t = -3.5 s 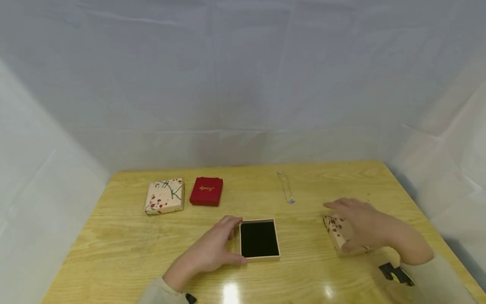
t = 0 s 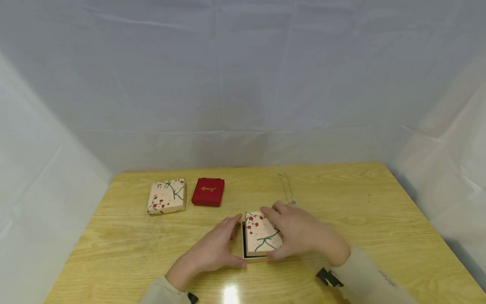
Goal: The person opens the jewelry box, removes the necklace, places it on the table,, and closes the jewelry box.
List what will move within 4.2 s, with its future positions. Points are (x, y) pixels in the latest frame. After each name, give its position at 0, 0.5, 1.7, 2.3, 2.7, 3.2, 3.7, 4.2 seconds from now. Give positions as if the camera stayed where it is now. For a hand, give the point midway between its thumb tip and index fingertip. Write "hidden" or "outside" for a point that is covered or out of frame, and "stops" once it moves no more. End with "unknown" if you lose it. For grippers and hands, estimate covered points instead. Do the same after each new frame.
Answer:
floral cream box lid: (264, 232) (260, 235) (260, 239) (260, 240) (260, 240) (258, 237) (258, 236) (254, 225)

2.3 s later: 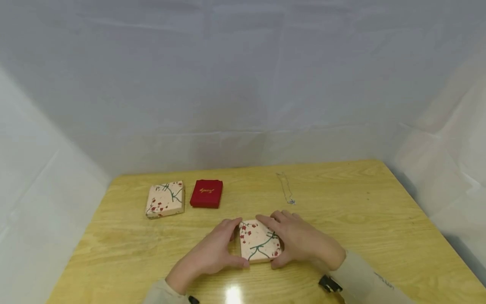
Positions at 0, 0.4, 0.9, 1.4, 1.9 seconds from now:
floral cream box lid: (260, 241) (260, 240) (257, 238) (257, 237) (253, 226)
left hand: (240, 235) (240, 236) (243, 233) (243, 232) (240, 221)
right hand: (257, 238) (257, 237) (255, 234) (254, 233) (258, 226)

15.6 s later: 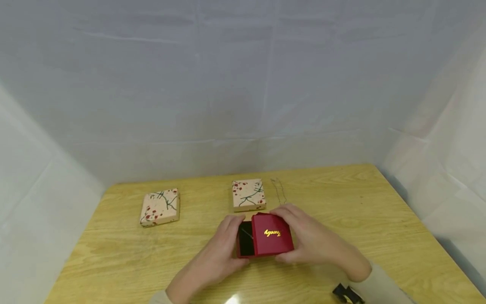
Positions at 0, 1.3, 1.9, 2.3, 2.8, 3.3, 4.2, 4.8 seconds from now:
red box lid with gold lettering: (273, 234) (319, 235) (329, 241) stops
red jewelry box base: (252, 240) (252, 248) stops
black foam necklace insert: (248, 239) (252, 248) stops
silver necklace with curved pendant: (249, 236) (254, 247) stops
left hand: (241, 234) (240, 246) (243, 248) (241, 250) stops
right hand: (264, 233) (308, 234) (320, 240) (321, 241) (323, 243) (312, 233) (259, 237) (256, 240)

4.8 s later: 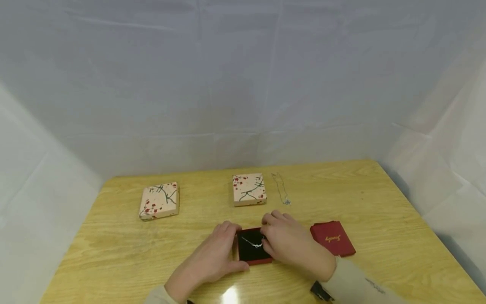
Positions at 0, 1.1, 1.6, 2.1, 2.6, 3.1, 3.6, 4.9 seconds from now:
black foam necklace insert: (254, 245) (254, 245) (254, 246) (254, 244) (254, 238) (254, 232) (254, 228) (249, 225)
silver necklace with curved pendant: (256, 245) (255, 246) (255, 252) (255, 247) (256, 241) (256, 235) (255, 231) (250, 228)
left hand: (240, 244) (239, 245) (239, 247) (239, 246) (239, 243) (241, 232) (238, 224) (234, 221)
right hand: (257, 235) (258, 234) (258, 240) (259, 233) (260, 227) (261, 222) (260, 218) (249, 227)

